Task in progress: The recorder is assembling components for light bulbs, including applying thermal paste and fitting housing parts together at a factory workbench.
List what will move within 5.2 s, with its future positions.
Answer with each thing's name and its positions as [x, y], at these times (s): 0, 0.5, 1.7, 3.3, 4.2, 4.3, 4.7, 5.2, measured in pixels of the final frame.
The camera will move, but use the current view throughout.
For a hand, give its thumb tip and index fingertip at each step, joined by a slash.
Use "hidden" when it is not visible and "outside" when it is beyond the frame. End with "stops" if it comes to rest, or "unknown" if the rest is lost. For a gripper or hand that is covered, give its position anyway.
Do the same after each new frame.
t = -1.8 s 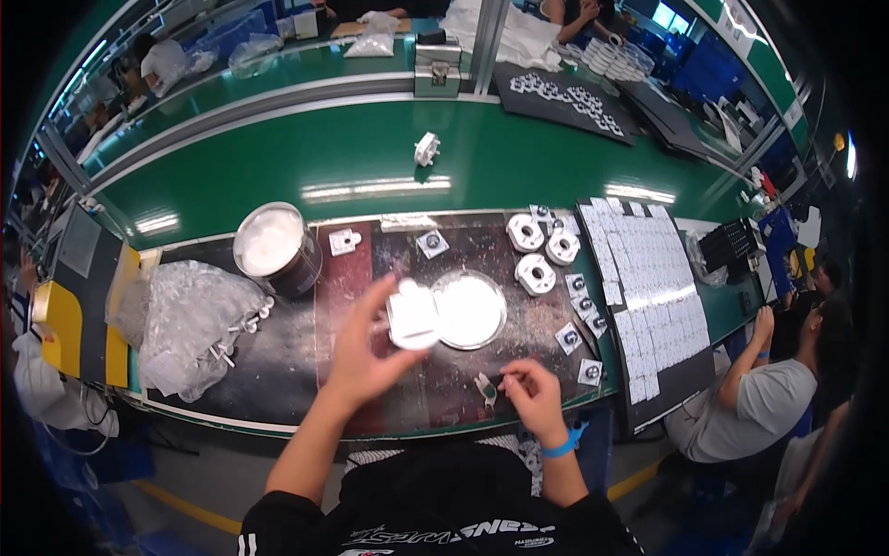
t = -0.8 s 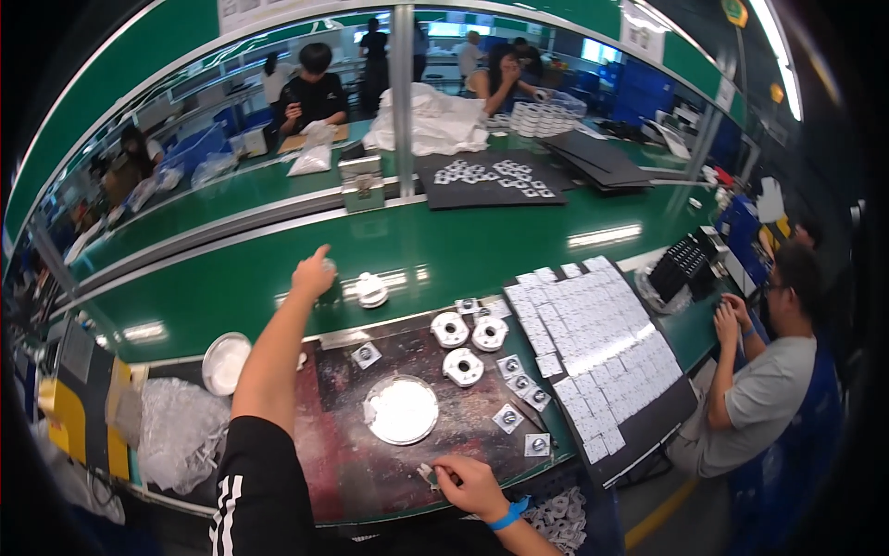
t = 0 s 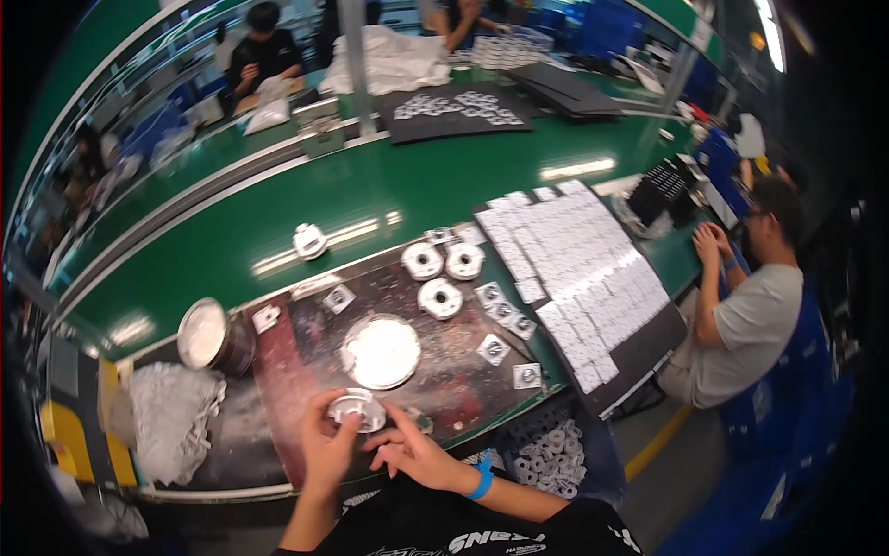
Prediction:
white round bulb housing: [356, 411] [353, 431] [369, 418] stops
square LED plate with dark lens: [339, 297] [339, 297] [339, 297] [412, 390] [375, 423] stops
left hand: [359, 417]/[341, 391] [375, 487]/[350, 451] [320, 323]/[313, 293] [397, 440]/[347, 392] [395, 440]/[362, 397] stops
right hand: [381, 449]/[376, 406] [375, 424]/[370, 407] [418, 435]/[415, 429] [418, 395]/[407, 380] [387, 436]/[375, 425] stops

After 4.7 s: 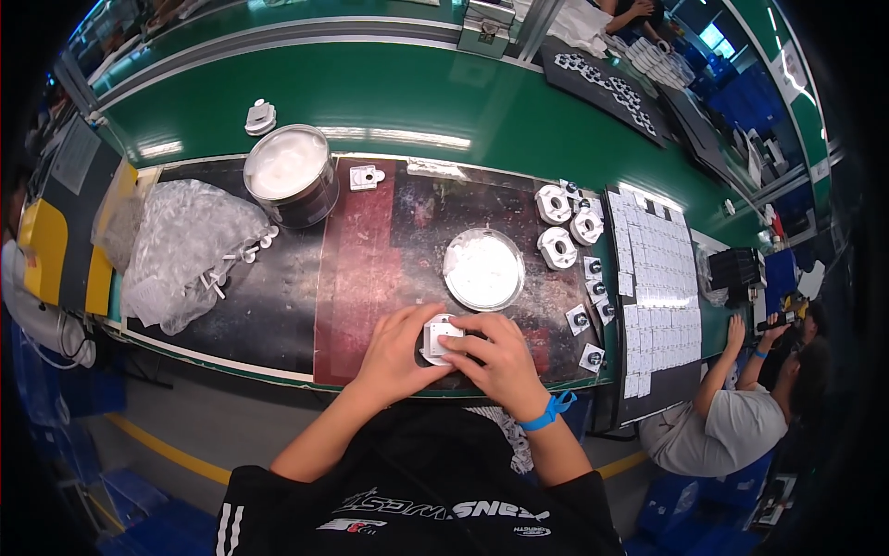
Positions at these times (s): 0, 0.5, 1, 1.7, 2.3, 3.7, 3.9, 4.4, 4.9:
square LED plate with dark lens: [592, 357] [592, 357] [592, 357] [592, 357] [592, 357] [587, 355] [570, 353] stops
white plastic pin with round head: hidden hidden hidden hidden hidden hidden hidden [267, 237] [322, 278]
right hand: [451, 357]/[447, 342] [454, 357]/[448, 340] [465, 364]/[450, 345] [450, 359]/[440, 341] [454, 366]/[448, 343] [586, 356]/[594, 343] [568, 355]/[580, 341] [539, 357]/[543, 349] [466, 377]/[466, 358]

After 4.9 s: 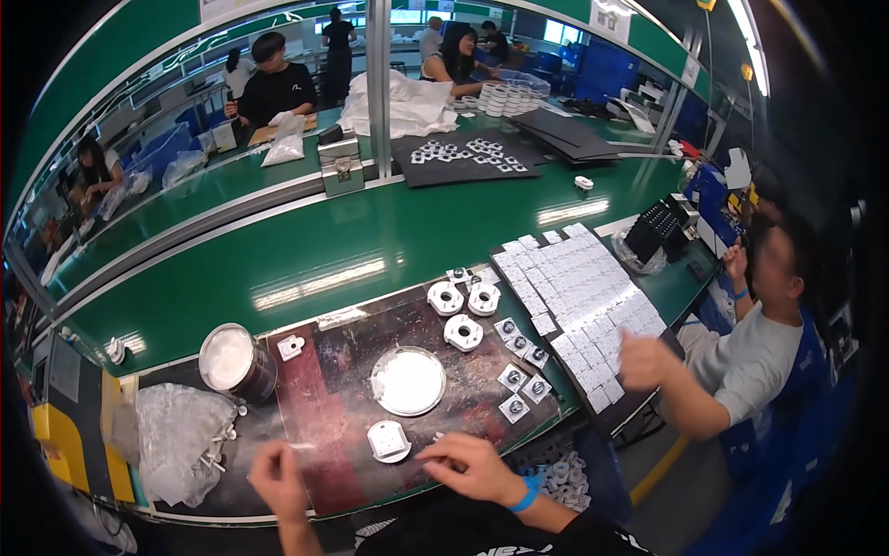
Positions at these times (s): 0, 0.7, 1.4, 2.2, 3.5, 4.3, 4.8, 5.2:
white round bulb housing: [389, 442] [389, 442] [381, 442] [389, 448] [387, 447] [387, 448] [388, 460] [403, 467]
square LED plate with dark lens: [388, 439] [388, 439] [381, 440] [388, 446] [387, 445] [388, 445] [391, 456] [405, 462]
white plastic pin with round head: [284, 434] [396, 464] [390, 409] [384, 364] [373, 361] [380, 370] [394, 403] [388, 428]
left hand: [289, 450]/[290, 451] [404, 485]/[393, 473] [401, 468]/[365, 443] [411, 464]/[381, 424] [411, 466]/[383, 427] [414, 465]/[387, 426] [419, 483]/[394, 452] [434, 491]/[407, 457]
right hand: [427, 468]/[420, 454] [402, 473]/[395, 453] [418, 410]/[415, 398] [423, 363]/[422, 352] [405, 355]/[404, 347] [408, 366]/[407, 351] [424, 394]/[418, 382] [414, 421]/[409, 409]

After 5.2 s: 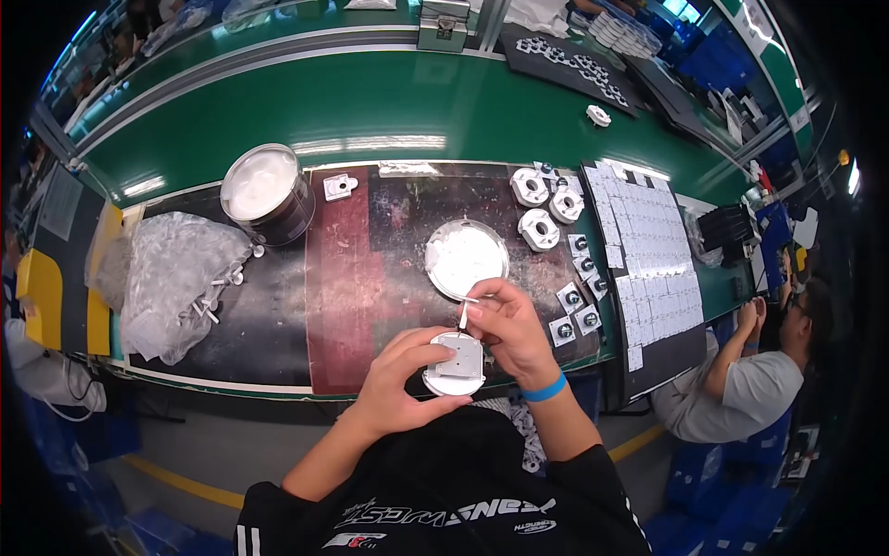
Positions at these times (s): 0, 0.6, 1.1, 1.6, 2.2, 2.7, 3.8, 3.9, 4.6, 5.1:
white round bulb housing: [454, 366] [455, 368] [456, 370] [456, 364] [433, 171] [443, 118] [395, 120] stops
white round bulb housing: [597, 115] [597, 115] [597, 115] [597, 115] [597, 115] [597, 115] [572, 112] [580, 154] [449, 355] [437, 333]
square LED plate with dark lens: [458, 360] [460, 363] [461, 365] [461, 359] [435, 160] [444, 112] [398, 113] stops
white plastic pin with round head: [464, 313] [469, 317] [467, 325] [463, 332] [435, 139] [443, 101] [395, 102] stops
right hand: [470, 311]/[466, 294] [469, 314]/[469, 297] [471, 334]/[469, 321] [477, 335]/[460, 318] [493, 349]/[489, 341] [481, 356]/[478, 345] [478, 354]/[477, 342] [478, 352]/[477, 342] [446, 364]/[454, 329] [555, 337]/[567, 322]

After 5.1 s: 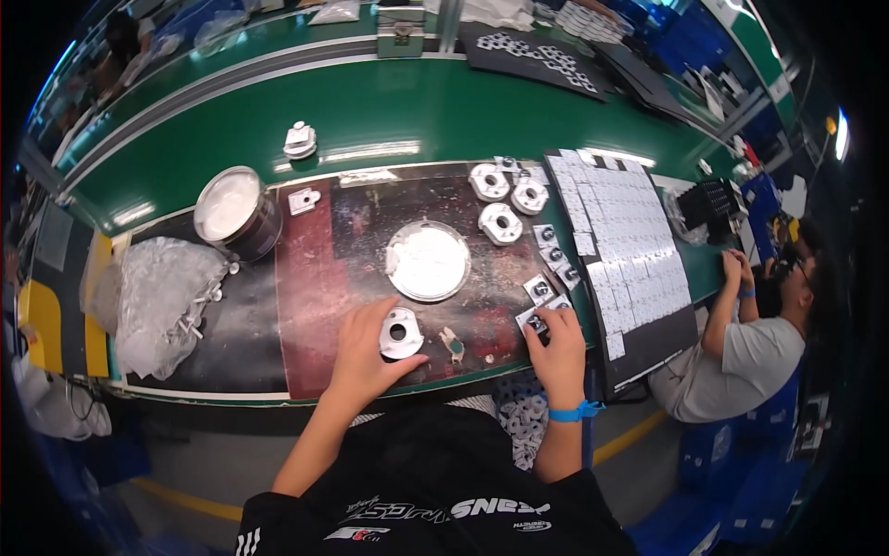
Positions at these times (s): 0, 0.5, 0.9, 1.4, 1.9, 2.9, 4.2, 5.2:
square LED plate with dark lens: [533, 321] [428, 375] [414, 359] [427, 338] [395, 333] [395, 332] [397, 338] [390, 334]
left hand: [420, 357]/[395, 300] [408, 368]/[410, 351] [402, 367]/[387, 350] [410, 366]/[374, 315] [413, 359]/[386, 305] [414, 356]/[390, 306] [410, 364]/[404, 338] [263, 310]/[256, 311]
right hand: [529, 331]/[540, 315] [438, 381]/[431, 358] [433, 368]/[431, 336] [431, 364]/[430, 333] [421, 351]/[408, 335] [420, 350]/[403, 335] [419, 342]/[423, 311] [435, 344]/[433, 332]

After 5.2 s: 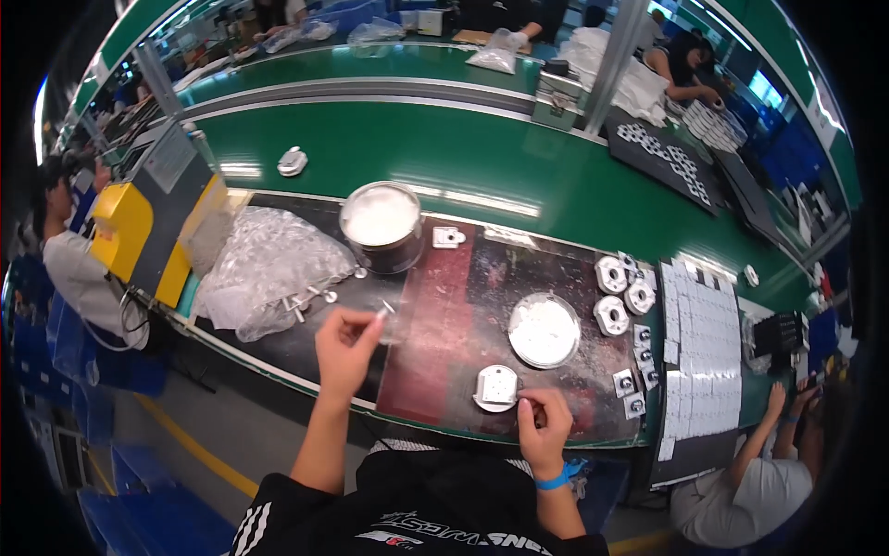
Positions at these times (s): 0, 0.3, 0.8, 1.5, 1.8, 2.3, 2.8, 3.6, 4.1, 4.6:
white round bulb housing: [496, 389] [496, 389] [497, 388] [495, 389] [495, 389] [497, 397] [511, 404] [515, 413] [515, 413] [508, 403]
square LED plate with dark lens: [497, 386] [497, 386] [500, 386] [499, 386] [499, 387] [501, 394] [516, 400] [521, 407] [520, 409] [516, 401]
white plastic pin with round head: [385, 310] [502, 399] [562, 360] [527, 320] [523, 312] [536, 348] [531, 371] [530, 368] [521, 388] [519, 380]
left hand: [376, 320]/[369, 318] [489, 410]/[486, 408] [497, 411]/[494, 368] [496, 414]/[498, 371] [496, 415]/[499, 371] [496, 424]/[502, 390] [510, 439]/[511, 399] [512, 446]/[516, 404] [510, 448]/[516, 407] [513, 429]/[520, 372]
right hand: [524, 402]/[527, 392] [500, 409]/[512, 390] [555, 368]/[567, 353] [532, 325]/[541, 314] [526, 325]/[535, 316] [541, 347]/[544, 332] [535, 369]/[541, 353] [528, 377]/[535, 364] [539, 392]/[526, 380] [529, 406]/[530, 371]

